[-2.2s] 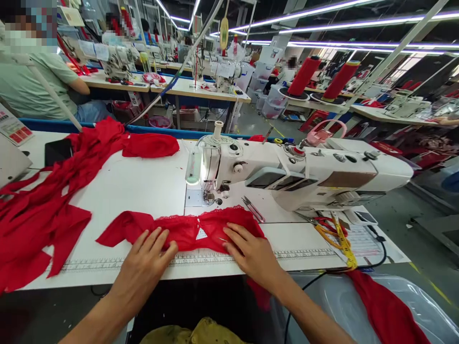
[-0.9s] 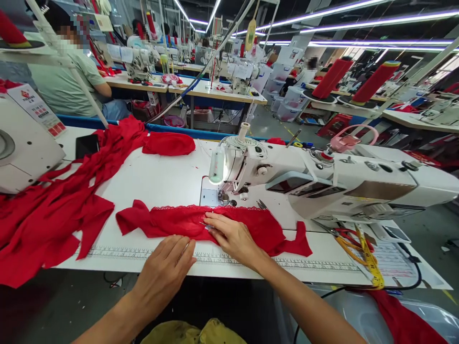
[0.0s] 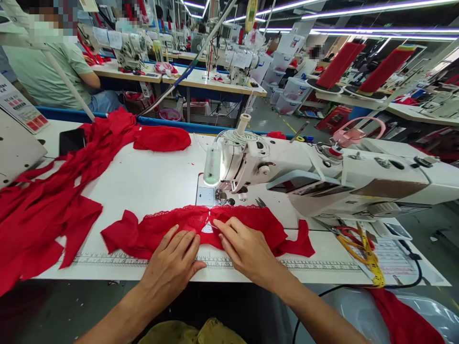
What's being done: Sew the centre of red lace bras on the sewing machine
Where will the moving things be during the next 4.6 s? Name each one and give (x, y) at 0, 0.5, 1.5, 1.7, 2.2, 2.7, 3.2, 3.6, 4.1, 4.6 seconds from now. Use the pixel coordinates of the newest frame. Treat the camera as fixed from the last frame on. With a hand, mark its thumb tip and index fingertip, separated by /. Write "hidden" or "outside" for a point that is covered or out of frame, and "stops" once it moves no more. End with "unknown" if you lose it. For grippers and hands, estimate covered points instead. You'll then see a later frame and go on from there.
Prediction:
left hand: (203, 255)/(201, 237) (202, 249)/(200, 230) (201, 247)/(202, 227) (203, 247)/(204, 227) (203, 245)/(204, 228) (207, 246)/(205, 230) (212, 247)/(206, 231) (209, 247)/(206, 229) (200, 247)/(202, 237) (195, 253)/(203, 243)
right hand: (223, 235)/(213, 221) (227, 240)/(213, 231) (228, 240)/(215, 229) (225, 240)/(213, 230) (220, 221)/(217, 223) (218, 216)/(204, 203) (228, 217)/(218, 206) (205, 229)/(202, 221) (207, 219)/(203, 214) (207, 225)/(202, 216)

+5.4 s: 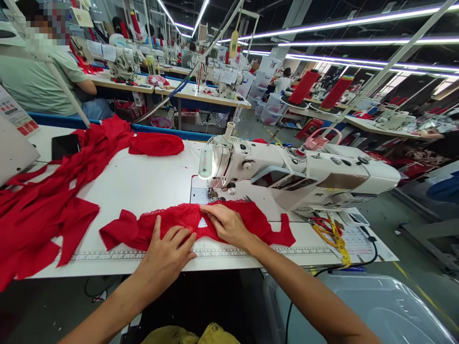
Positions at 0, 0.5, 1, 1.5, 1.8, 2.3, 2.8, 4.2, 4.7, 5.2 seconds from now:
red lace bra: (202, 221) (203, 220) (205, 223) (168, 259) (157, 255) (154, 255) (155, 256) (169, 248) (170, 250) (172, 251)
pink-handled awl: hidden hidden hidden hidden (193, 224) (189, 228) (193, 231) hidden (191, 241) (189, 244)
left hand: (194, 247)/(198, 236) (193, 215)/(194, 201) (200, 220)/(192, 216) (152, 227)/(153, 227) (154, 231)/(153, 234) (151, 240)/(159, 230) (150, 227)/(154, 230) (168, 232)/(172, 234) (175, 227)/(175, 226) (176, 231)/(177, 228)
right hand: (212, 214)/(199, 209) (231, 205)/(222, 197) (238, 212)/(234, 214) (191, 235)/(176, 234) (172, 231)/(167, 227) (179, 234)/(179, 235) (178, 233)/(176, 230) (189, 228)/(186, 226) (192, 228)/(184, 229) (196, 229)/(187, 233)

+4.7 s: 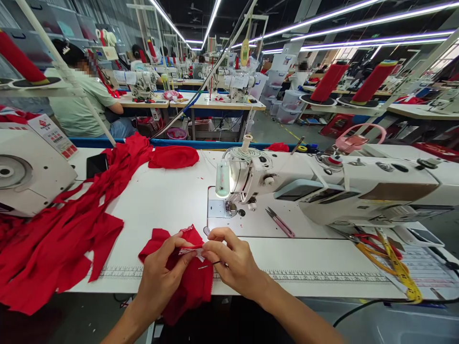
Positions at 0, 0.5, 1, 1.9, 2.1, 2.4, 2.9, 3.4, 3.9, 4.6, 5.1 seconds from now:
red lace bra: (189, 273) (191, 274) (192, 275) (181, 283) (176, 285) (178, 284) (187, 286) (182, 285) (129, 241) (201, 249) (189, 231)
pink-handled awl: (211, 265) (208, 267) (216, 269) (218, 254) (216, 259) (218, 261) (227, 261) (222, 260) (166, 220) (236, 254) (242, 237)
left hand: (193, 248)/(194, 246) (194, 251)/(195, 248) (194, 255)/(196, 253) (182, 258)/(183, 263) (176, 262)/(180, 265) (177, 256)/(178, 260) (187, 252)/(185, 263) (182, 255)/(181, 263) (155, 198)/(148, 199) (223, 216)/(226, 217) (223, 230)/(230, 224)
right hand: (211, 249)/(203, 250) (215, 250)/(205, 254) (211, 255)/(206, 256) (195, 261)/(207, 267) (194, 268)/(197, 258) (198, 266)/(198, 257) (211, 271)/(217, 273) (211, 268)/(213, 271) (154, 230)/(161, 235) (227, 251)/(227, 230) (240, 222)/(233, 217)

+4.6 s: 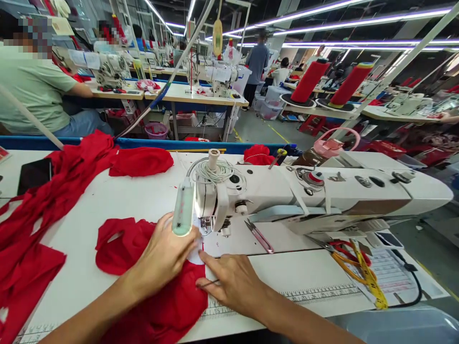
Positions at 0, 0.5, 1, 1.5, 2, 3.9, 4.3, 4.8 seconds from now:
red lace bra: (165, 287) (150, 265) (149, 266) (153, 263) (155, 260) (153, 255) (153, 250) (154, 242)
pink-handled awl: (209, 284) (216, 262) (217, 267) (219, 272) (217, 281) (215, 267) (216, 268) (216, 260)
left hand: (194, 241)/(198, 240) (193, 257)/(203, 248) (188, 259)/(200, 249) (194, 250)/(205, 238) (195, 249)/(208, 236) unknown
right hand: (199, 281)/(200, 253) (214, 245)/(206, 238) unknown

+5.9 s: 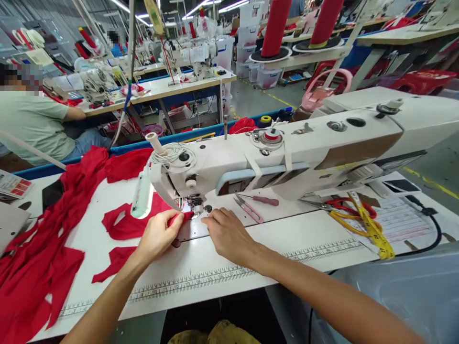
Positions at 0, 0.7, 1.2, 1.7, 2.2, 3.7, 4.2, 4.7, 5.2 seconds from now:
red lace bra: (143, 226) (143, 225) (150, 233) (145, 231) (145, 230) (143, 227) (150, 231) (141, 231) (152, 234)
left hand: (184, 214)/(185, 223) (185, 214)/(183, 221) (191, 234)/(193, 235) (191, 233)/(190, 221) (181, 226)/(190, 218) (183, 223)/(183, 226) (183, 212)/(185, 225) (186, 221)/(186, 228) (191, 235)/(195, 236)
right hand: (212, 228)/(203, 225) (198, 226)/(195, 225) (207, 227)/(197, 227) (208, 227)/(196, 228) (207, 226)/(197, 227) (205, 223)/(198, 225) (199, 230)/(182, 224) (204, 231)/(188, 229) (207, 231)/(195, 232)

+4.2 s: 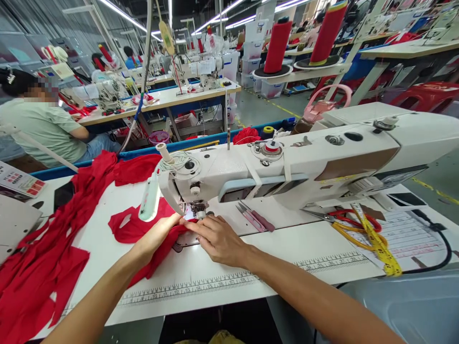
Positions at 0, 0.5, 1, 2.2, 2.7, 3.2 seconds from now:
red lace bra: (154, 234) (146, 233) (156, 237) (156, 238) (155, 237) (166, 247)
left hand: (186, 217)/(188, 230) (189, 226)/(189, 232) (194, 240)/(196, 241) unknown
right hand: (201, 235)/(185, 229) (206, 237)/(190, 234) (209, 236)/(197, 237) stops

